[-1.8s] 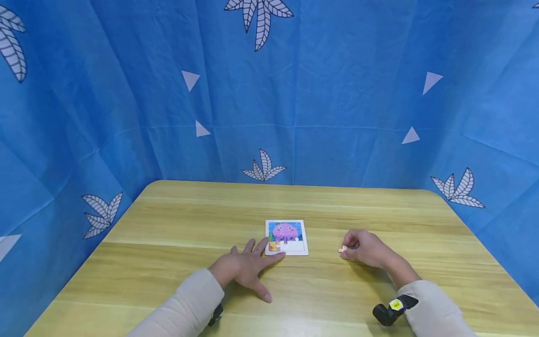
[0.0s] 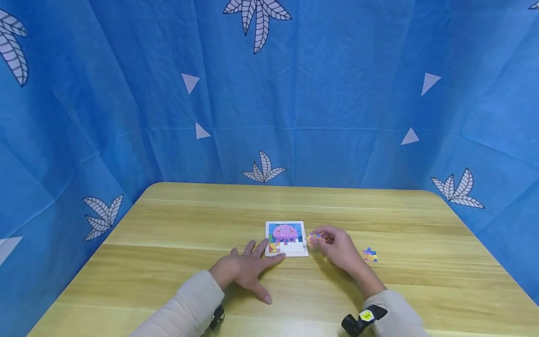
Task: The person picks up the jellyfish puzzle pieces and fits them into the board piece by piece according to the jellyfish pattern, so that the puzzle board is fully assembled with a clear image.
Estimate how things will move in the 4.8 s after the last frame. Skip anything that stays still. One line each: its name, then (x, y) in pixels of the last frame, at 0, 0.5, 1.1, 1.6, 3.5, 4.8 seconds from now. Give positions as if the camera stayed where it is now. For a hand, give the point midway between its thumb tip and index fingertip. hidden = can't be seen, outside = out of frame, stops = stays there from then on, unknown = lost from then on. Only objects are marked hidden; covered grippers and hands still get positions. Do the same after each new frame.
pink and orange jigsaw piece: (315, 240) (298, 243) (288, 244) stops
right hand: (312, 237) (300, 238) (291, 240) (288, 242) (290, 243) (325, 238)

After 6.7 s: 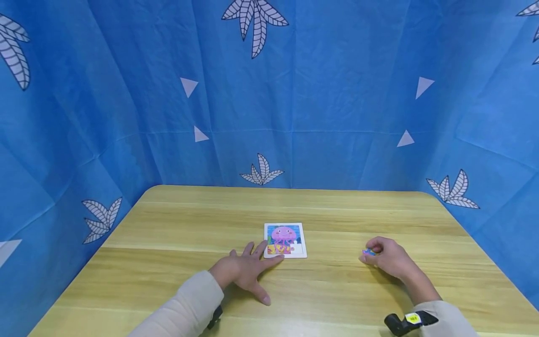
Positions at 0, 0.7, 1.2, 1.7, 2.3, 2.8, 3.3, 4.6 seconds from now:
blue and yellow jigsaw piece: (369, 254) (368, 253) (367, 251) (359, 250) (341, 248) (329, 248) (318, 249) (298, 247)
right hand: (364, 251) (365, 251) (365, 249) (359, 246) (341, 242) (331, 241) (320, 243) (300, 242)

